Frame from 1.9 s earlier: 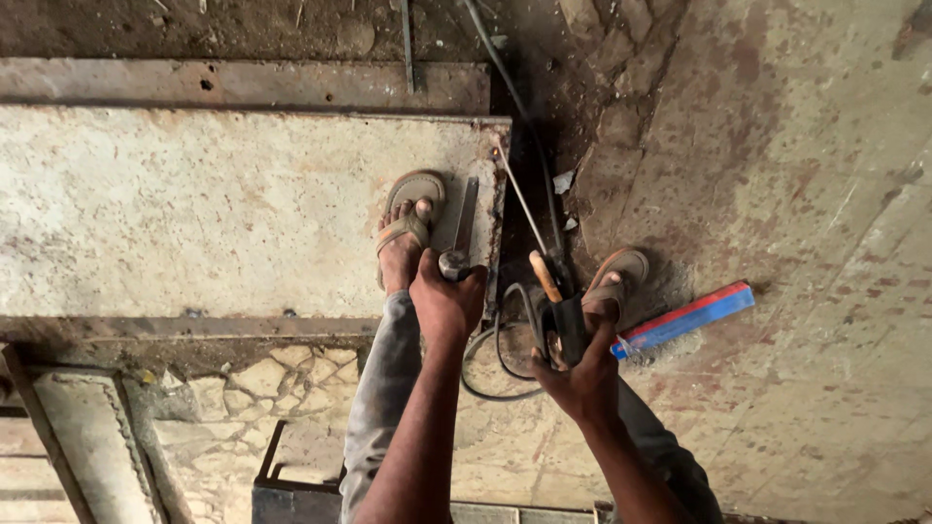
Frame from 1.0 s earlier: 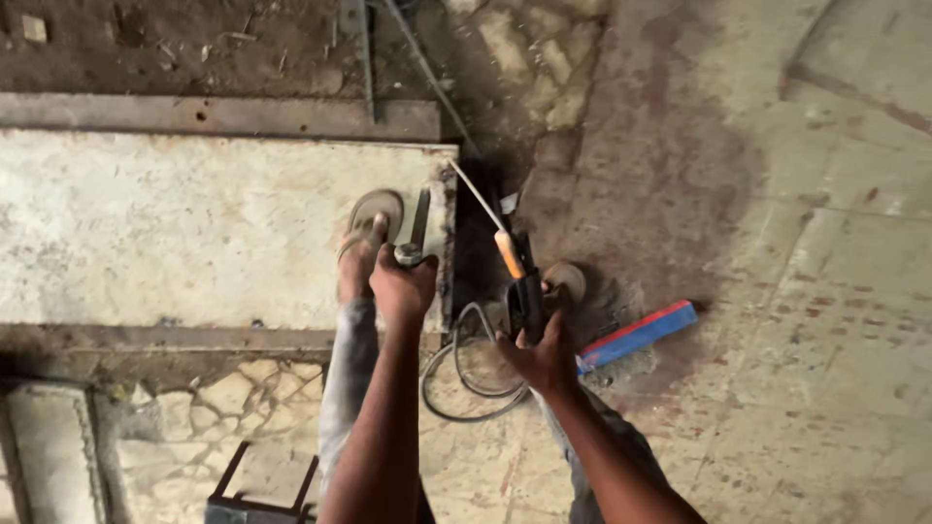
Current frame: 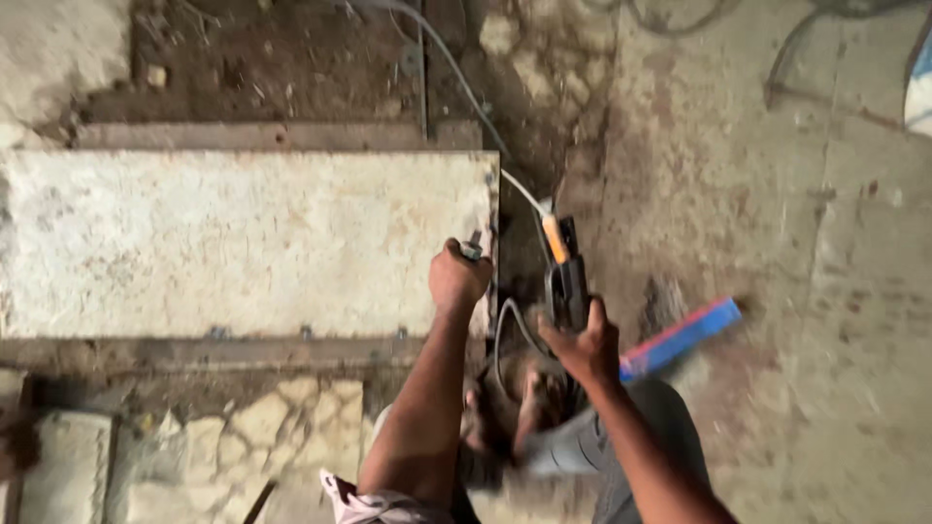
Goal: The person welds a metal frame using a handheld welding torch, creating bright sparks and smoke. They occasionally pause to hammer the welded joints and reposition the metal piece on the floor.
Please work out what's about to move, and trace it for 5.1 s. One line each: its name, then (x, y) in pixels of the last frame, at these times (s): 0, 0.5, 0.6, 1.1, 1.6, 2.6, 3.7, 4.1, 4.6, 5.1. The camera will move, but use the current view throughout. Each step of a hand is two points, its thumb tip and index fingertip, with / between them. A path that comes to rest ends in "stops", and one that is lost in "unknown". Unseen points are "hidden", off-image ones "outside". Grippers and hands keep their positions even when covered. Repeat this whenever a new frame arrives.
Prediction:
black and orange welding electrode holder: (565, 277) (539, 255) stops
small metal hammer tool: (472, 247) (475, 199) (477, 200) (474, 209) hidden hidden hidden hidden (483, 215) (470, 187)
left hand: (481, 260)/(463, 256) (491, 208)/(466, 209) (493, 214)/(467, 211) (491, 225)/(465, 215) (498, 232)/(485, 226) (494, 235)/(491, 232) (490, 216)/(484, 210) (499, 218)/(489, 223) (501, 218)/(480, 220) (485, 228)/(484, 227)
right hand: (544, 318)/(579, 305) (518, 301)/(552, 279) (514, 296)/(551, 272) (519, 289)/(556, 271) (518, 295)/(550, 271) (518, 293)/(555, 263) stops

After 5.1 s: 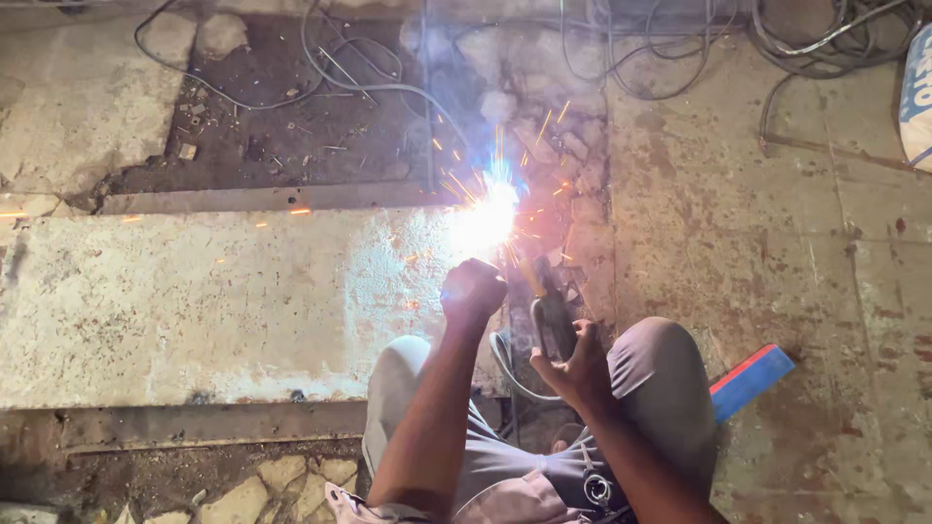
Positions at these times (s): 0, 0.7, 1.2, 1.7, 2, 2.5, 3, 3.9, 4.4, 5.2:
black and orange welding electrode holder: (549, 307) (588, 300) (586, 276) (582, 277) (594, 272) (598, 265) (571, 281) (554, 289) (545, 291) (557, 283)
small metal hammer tool: (477, 242) (457, 203) (477, 203) (490, 202) (486, 204) (478, 208) (470, 213) (479, 209) (471, 205) (482, 221)
left hand: (495, 286)/(493, 287) (463, 207)/(453, 204) (493, 209)/(477, 200) (504, 209)/(481, 194) (534, 219)/(517, 217) (538, 211)/(523, 205) (487, 214)/(459, 205) (492, 217)/(473, 212) (496, 210)/(469, 208) (484, 239)/(478, 217)
right hand: (535, 354)/(576, 323) (557, 341)/(595, 330) (558, 322)/(595, 314) (554, 319)/(584, 316) (561, 315)/(582, 312) (569, 299)/(599, 299) (543, 320)/(576, 315) (526, 328)/(558, 317) (521, 329)/(553, 315) (529, 324)/(568, 306)

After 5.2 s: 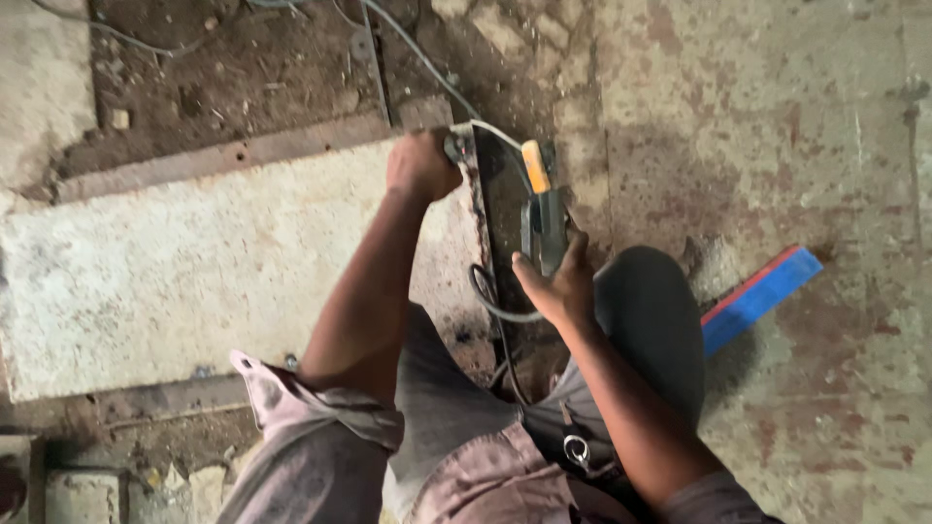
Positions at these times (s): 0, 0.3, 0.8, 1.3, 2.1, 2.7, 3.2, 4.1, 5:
black and orange welding electrode holder: (545, 208) (530, 221) (536, 215) (540, 217) (540, 219) (550, 216) (551, 217) (577, 239) (554, 215)
left hand: (459, 169)/(451, 143) (451, 168)/(449, 143) (460, 165)/(454, 142) (458, 165)/(454, 149) (481, 168)/(454, 142) (481, 167)/(456, 141) (459, 159)/(451, 145) (457, 160)/(457, 151) (479, 161)/(453, 140)
right hand: (517, 257)/(559, 232) (514, 266)/(559, 239) (517, 264)/(552, 244) (518, 265)/(556, 243) (519, 266)/(556, 246) (528, 262)/(564, 245) (526, 265)/(568, 242) (557, 238)/(563, 249) (529, 259)/(563, 243)

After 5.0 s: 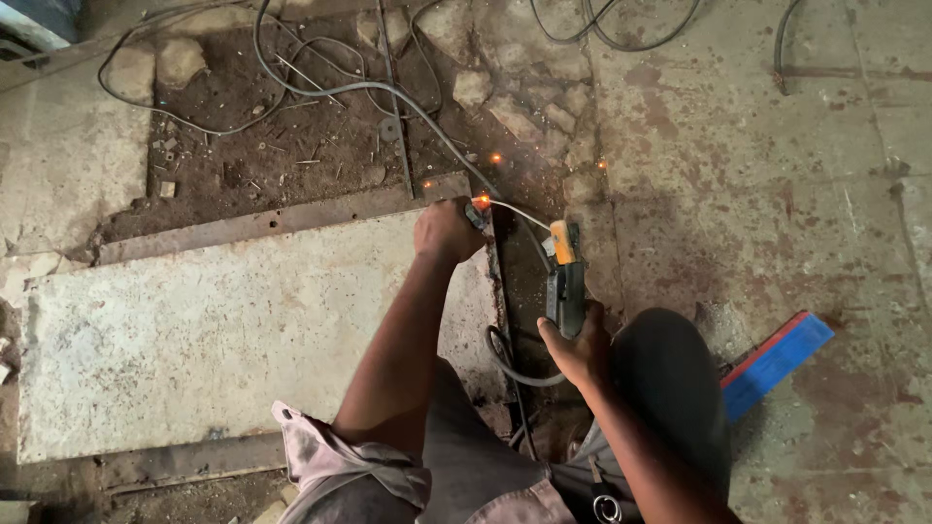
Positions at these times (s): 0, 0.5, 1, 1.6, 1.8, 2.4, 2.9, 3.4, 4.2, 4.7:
black and orange welding electrode holder: (566, 279) (589, 289) (594, 307) (565, 271) (564, 270) (566, 273) (596, 276) (562, 271) stops
left hand: (495, 229)/(470, 210) (487, 233)/(470, 208) (480, 233)/(466, 214) (477, 226)/(470, 207) (476, 231)/(467, 214) (473, 230)/(468, 213) (483, 232)/(468, 212) (482, 231)/(469, 209) (474, 227)/(467, 208) (481, 232)/(471, 215)
right hand: (543, 322)/(576, 306) (568, 305)/(578, 311) (590, 293)/(581, 306) (546, 311)/(585, 295) (544, 313)/(589, 293) (546, 312)/(577, 296) (579, 294)/(587, 305) (543, 311)/(579, 296) stops

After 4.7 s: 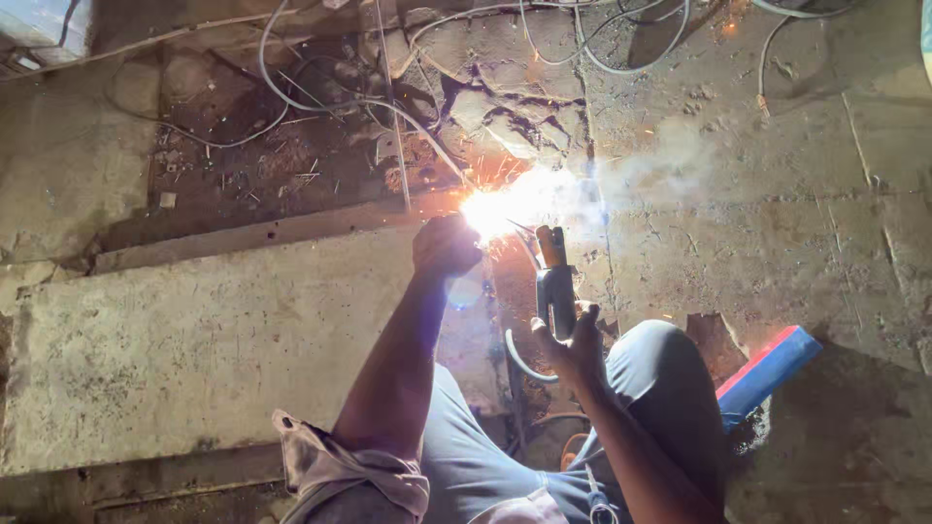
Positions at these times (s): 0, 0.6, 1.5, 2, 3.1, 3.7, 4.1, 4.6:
black and orange welding electrode holder: (555, 281) (552, 282) (549, 284) (551, 283) (600, 268) (595, 269) (591, 261) (614, 262)
small metal hammer tool: hidden hidden hidden hidden (497, 224) (481, 259) (488, 279) (497, 265)
left hand: (476, 246)/(467, 229) (479, 247)/(469, 239) (486, 240)/(471, 235) (482, 235)/(472, 234) (506, 236)/(494, 229) (499, 273)/(482, 259) (496, 291)/(484, 283) (515, 286)/(501, 275)
right hand: (537, 324)/(572, 310) (534, 327)/(580, 303) (531, 327)/(568, 310) (532, 326)/(568, 308) (574, 305)/(607, 305) (576, 310)/(607, 299) (575, 302)/(627, 275) (593, 291)/(625, 285)

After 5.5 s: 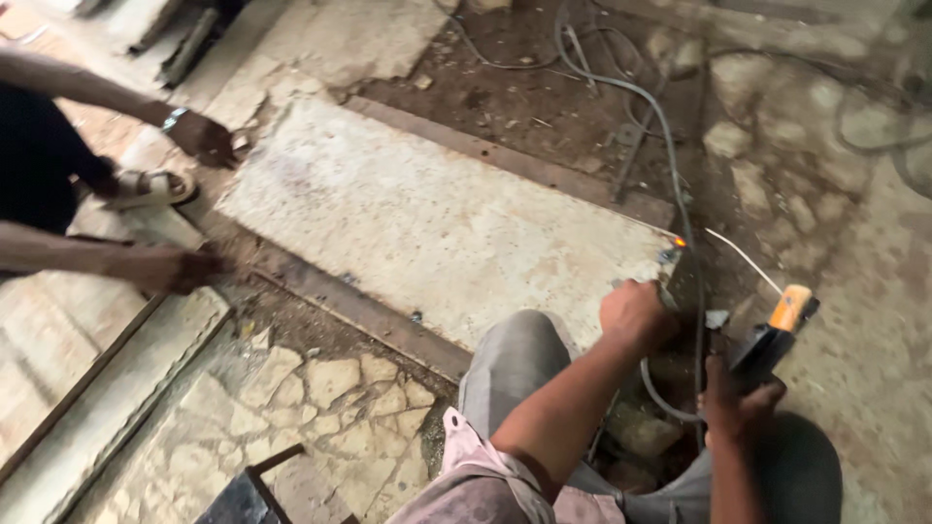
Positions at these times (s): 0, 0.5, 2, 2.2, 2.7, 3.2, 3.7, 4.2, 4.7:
black and orange welding electrode holder: (766, 345) (735, 329) (794, 324) (818, 335) (768, 343) (765, 340) (768, 335) (751, 317) (738, 315)
small metal hammer tool: (641, 290) (631, 292) (617, 307) (613, 326) (577, 373) (586, 364) (617, 311) (624, 307) (625, 307)
left hand: (666, 319)/(655, 304) (684, 326)/(671, 318) (622, 331)/(616, 304) (617, 354)/(614, 338) (588, 411)/(583, 403) (589, 392)/(581, 373) (620, 330)/(613, 308) (632, 333)/(621, 312) (637, 326)/(625, 313)
right hand: (712, 358)/(748, 379) (680, 362)/(747, 362) (727, 377)/(796, 369) (749, 393)/(812, 375) (725, 390)/(797, 377) (748, 387)/(787, 388) (731, 375)/(783, 375) (729, 360)/(775, 355) (722, 355)/(786, 340)

